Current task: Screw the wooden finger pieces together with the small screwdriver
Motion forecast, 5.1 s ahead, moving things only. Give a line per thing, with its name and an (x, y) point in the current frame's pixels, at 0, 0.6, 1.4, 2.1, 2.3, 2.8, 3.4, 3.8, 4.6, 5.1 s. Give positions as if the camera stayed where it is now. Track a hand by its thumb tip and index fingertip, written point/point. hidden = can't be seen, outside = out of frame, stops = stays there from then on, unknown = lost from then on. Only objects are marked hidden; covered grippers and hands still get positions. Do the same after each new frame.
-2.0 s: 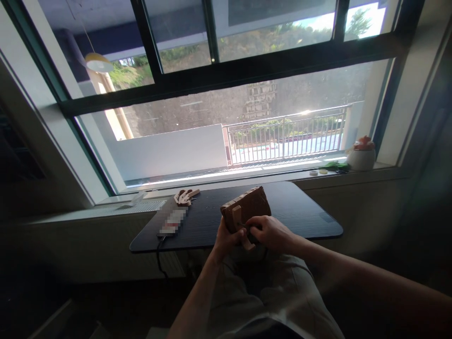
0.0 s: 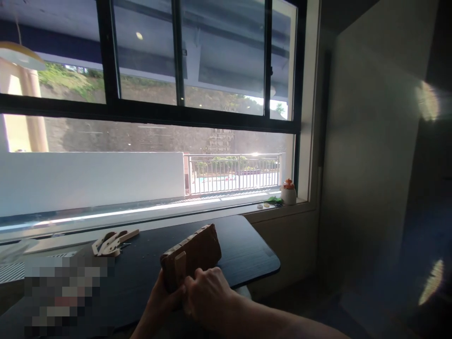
right hand: (188, 301)/(190, 292) (193, 290)/(197, 287) (194, 281)/(188, 282) (191, 289)/(191, 291) (189, 291)/(192, 292) (192, 292)/(189, 294) (192, 288)/(195, 285) (187, 290)/(191, 291) (189, 286)/(187, 284) (191, 289)/(184, 277)

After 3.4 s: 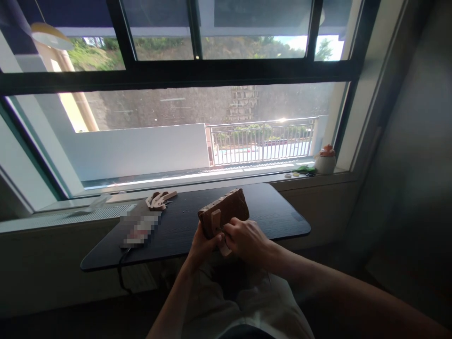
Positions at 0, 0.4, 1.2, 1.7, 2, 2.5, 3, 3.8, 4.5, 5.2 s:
right hand: (227, 237)/(229, 236) (223, 239)/(226, 240) (225, 236)/(222, 234) (227, 238)/(219, 228) (230, 236)/(229, 235) (230, 241)/(224, 240) (232, 239)/(225, 232) (232, 233)/(228, 230) stops

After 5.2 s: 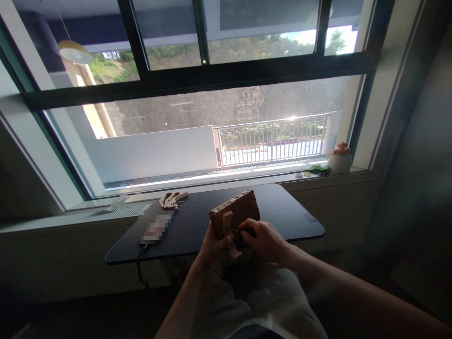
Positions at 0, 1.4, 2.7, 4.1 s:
right hand: (242, 234)/(240, 231) (241, 239)/(239, 240) (238, 241)/(232, 234) (240, 237)/(239, 234)

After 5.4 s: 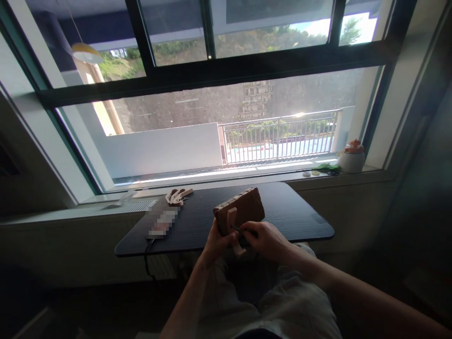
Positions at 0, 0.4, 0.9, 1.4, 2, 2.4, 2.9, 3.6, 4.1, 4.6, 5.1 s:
small dark screwdriver: (244, 236) (254, 257) (253, 260) (244, 253) (250, 242) (245, 239) stops
right hand: (244, 231)/(241, 232) (250, 259)/(242, 256) (250, 263)/(246, 263) (244, 251)/(247, 255) (253, 245)/(247, 242) (249, 239)/(243, 236) (246, 237)/(242, 237) (245, 242)/(241, 241) (246, 238)/(240, 227) (249, 240)/(246, 239) (250, 239)/(244, 232)

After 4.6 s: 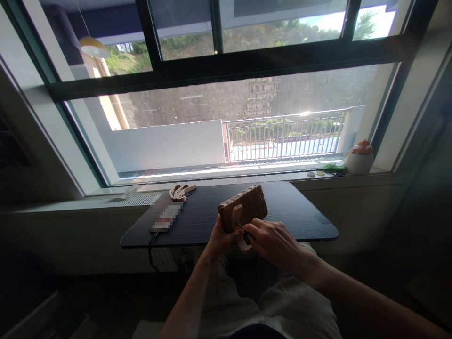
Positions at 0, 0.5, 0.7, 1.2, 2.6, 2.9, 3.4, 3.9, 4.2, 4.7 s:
right hand: (253, 237)/(250, 236) (253, 236)/(247, 229) (251, 234)/(247, 229) (250, 230)/(248, 230) (247, 236)/(247, 237) (247, 231)/(247, 231) (246, 231)/(242, 231) (246, 236)/(242, 233) (244, 228)/(242, 231) (250, 236)/(245, 236)

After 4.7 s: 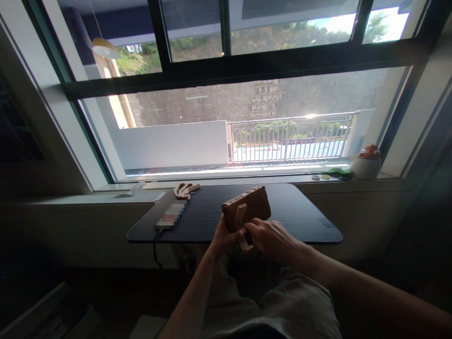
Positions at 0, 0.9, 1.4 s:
rectangular wooden board: (246, 209) (237, 199) (233, 190)
curved wooden finger piece: (242, 227) (224, 201) (220, 196)
small dark screwdriver: (249, 234) (264, 199) (240, 199)
left hand: (244, 232)/(235, 215) (225, 204)/(219, 213) (214, 201)/(217, 187)
right hand: (254, 236)/(249, 236) (262, 196)/(256, 192) (236, 201)/(233, 197)

